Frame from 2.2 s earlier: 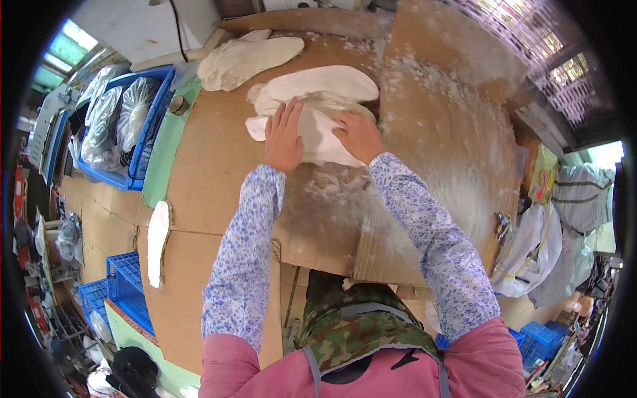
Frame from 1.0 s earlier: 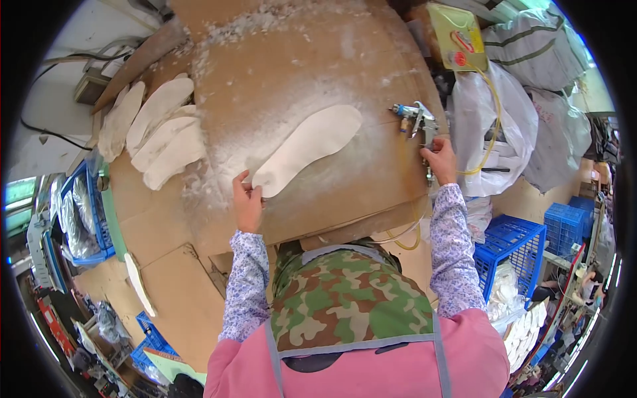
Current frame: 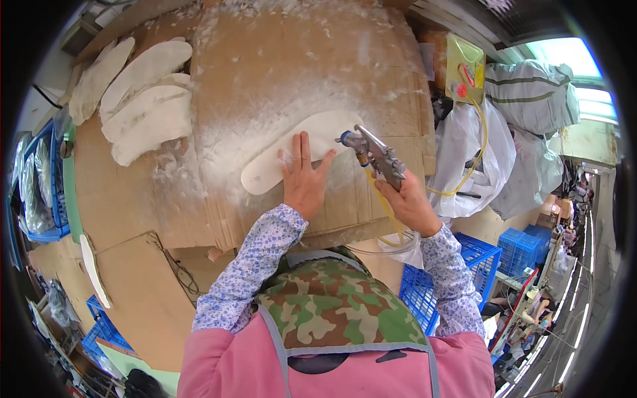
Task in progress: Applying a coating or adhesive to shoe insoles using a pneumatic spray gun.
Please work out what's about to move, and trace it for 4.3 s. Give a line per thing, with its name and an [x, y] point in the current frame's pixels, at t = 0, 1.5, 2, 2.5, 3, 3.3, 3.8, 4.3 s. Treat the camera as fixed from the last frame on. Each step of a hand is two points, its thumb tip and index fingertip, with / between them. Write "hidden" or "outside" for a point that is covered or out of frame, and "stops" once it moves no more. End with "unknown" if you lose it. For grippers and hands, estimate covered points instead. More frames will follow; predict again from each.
white fabric insole: [299, 147] [299, 147] [299, 147] [299, 147] [301, 146] [302, 145] [305, 142] [242, 157]
metal spray gun: [374, 154] [326, 174] [296, 197] [332, 167] [387, 141] [375, 169] [409, 156] [421, 141]
right hand: [379, 184]/[378, 172] [334, 202]/[334, 194] [308, 222]/[307, 205] [335, 197]/[335, 185] [378, 170]/[380, 162] [375, 195]/[376, 185] [399, 183]/[396, 178] [418, 159]/[421, 164]

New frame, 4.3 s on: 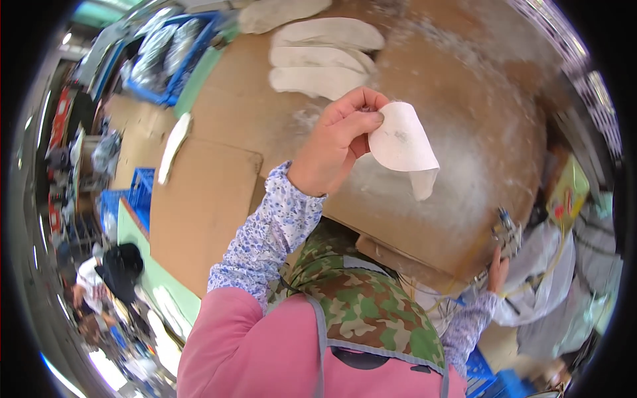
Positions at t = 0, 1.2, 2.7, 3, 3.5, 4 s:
white fabric insole: [408, 147] [141, 196] [165, 264] [158, 249] [145, 212] [152, 216]
left hand: [373, 118]/[386, 112] [146, 212]/[148, 207] [172, 267]/[174, 260] [163, 261]/[167, 255] [148, 224]/[155, 217] [144, 245]/[146, 234]
right hand: [498, 247]/[497, 253] [204, 137]/[208, 136] [272, 214]/[267, 211] [268, 243]/[270, 248] [207, 165]/[207, 183] [277, 222]/[288, 226]

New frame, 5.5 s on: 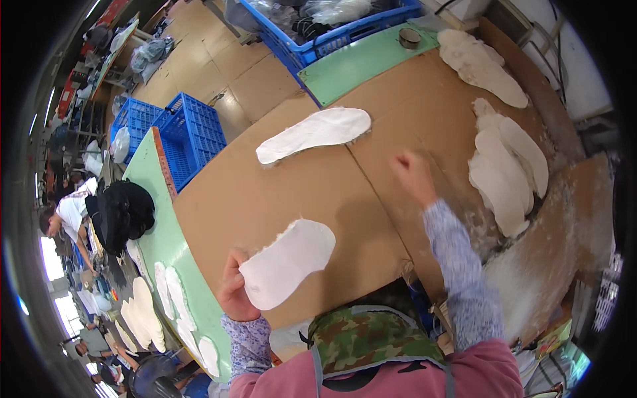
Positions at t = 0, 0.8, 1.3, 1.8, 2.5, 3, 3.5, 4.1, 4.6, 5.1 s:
white fabric insole: [289, 262] [333, 245] [359, 222] [341, 194] [335, 189] [335, 189] [335, 189] [333, 188] [296, 154] [301, 145]
white fabric insole: [315, 132] [331, 132] [344, 127] [343, 128] [347, 129] [308, 121] [273, 127] stops
left hand: [239, 276]/[242, 269] [289, 237]/[301, 225] [330, 209]/[341, 200] [282, 192]/[285, 187] [275, 160]/[273, 154] [253, 147]/[247, 138] [220, 177]/[219, 172] [276, 189]/[275, 178] [251, 184]/[243, 183] [253, 173]/[249, 171]
right hand: [394, 165]/[395, 166] [383, 114]/[381, 113] [400, 125]/[402, 120] [374, 184]/[366, 176] [404, 113]/[407, 108] [364, 93]/[365, 84] [329, 85]/[331, 88] [393, 182]/[392, 173] [339, 120]/[338, 119] [355, 106]/[356, 106]

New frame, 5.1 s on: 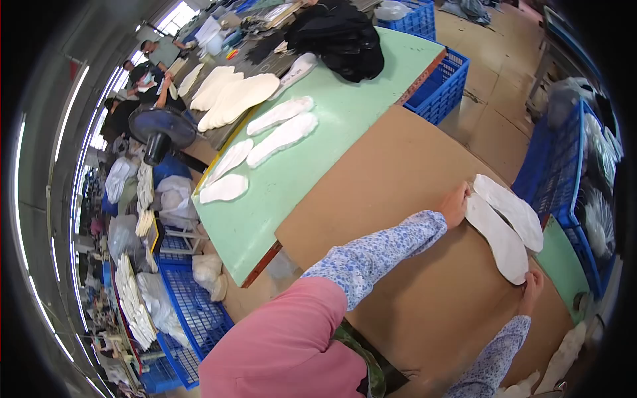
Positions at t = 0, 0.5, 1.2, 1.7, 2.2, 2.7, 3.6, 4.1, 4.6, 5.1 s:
left hand: [466, 198]/[466, 193] [455, 198]/[457, 191] [452, 194]/[453, 182] [448, 198]/[452, 190] [488, 330]/[482, 331] [508, 369]/[522, 361] unknown
right hand: [531, 272]/[530, 273] [525, 271]/[525, 270] [517, 271]/[521, 269] [521, 278]/[522, 275] [486, 366]/[472, 368] outside unknown

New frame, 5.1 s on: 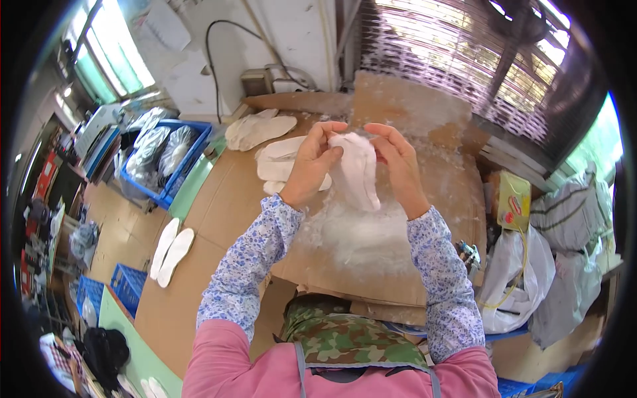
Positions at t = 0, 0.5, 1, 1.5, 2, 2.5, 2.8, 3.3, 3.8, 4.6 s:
metal spray gun: [469, 256] [469, 256] [469, 256] [469, 256] [469, 256] [469, 256] [469, 256] [469, 256] [482, 257] [417, 250]
white fabric insole: [356, 170] [287, 195] [253, 132] stops
white fabric insole: [282, 148] [282, 148] [282, 148] [296, 148] [303, 121] [339, 171] [386, 217] [380, 236] stops
left hand: [342, 152]/[344, 130] [273, 170]/[276, 160] [238, 137]/[237, 136] [277, 155]/[275, 148] [295, 115]/[294, 111] [307, 115]/[314, 101] [332, 207]/[334, 194] [341, 238]/[349, 221] [402, 256]/[417, 243] [383, 264]/[395, 248]
right hand: [376, 141]/[367, 130] [305, 151]/[302, 158] [347, 213]/[346, 213] [333, 210]/[332, 213] [346, 189]/[346, 193] [354, 229]/[350, 218] [423, 230]/[420, 229] [471, 278]/[474, 280] [473, 283]/[477, 277] [414, 274]/[413, 264]

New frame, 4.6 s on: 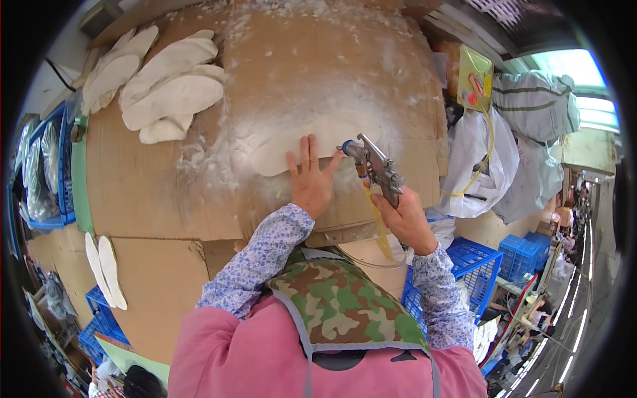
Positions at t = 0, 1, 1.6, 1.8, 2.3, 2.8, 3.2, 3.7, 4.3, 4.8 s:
metal spray gun: [375, 166] [416, 161] [381, 162] [372, 164] [331, 172] [303, 184] [357, 167] [423, 165] [429, 154] [441, 145]
white fabric insole: [304, 144] [304, 144] [304, 144] [304, 144] [304, 144] [304, 144] [304, 144] [316, 138] [335, 131] [124, 204]
left hand: [326, 175]/[338, 151] [326, 176]/[338, 154] [312, 187]/[314, 158] [309, 188]/[309, 158] [285, 197]/[283, 167] [280, 204]/[277, 175] [278, 201]/[276, 172] [258, 167]/[249, 154] [294, 140]/[294, 116] [112, 257]/[105, 235]
right hand: [377, 200]/[373, 184] [409, 189]/[410, 182] [380, 192]/[381, 182] [372, 193]/[374, 182] [340, 203]/[340, 193] [315, 212]/[313, 195] [356, 200]/[356, 187] [411, 188]/[408, 183] [437, 164]/[427, 161] [449, 157]/[441, 154]

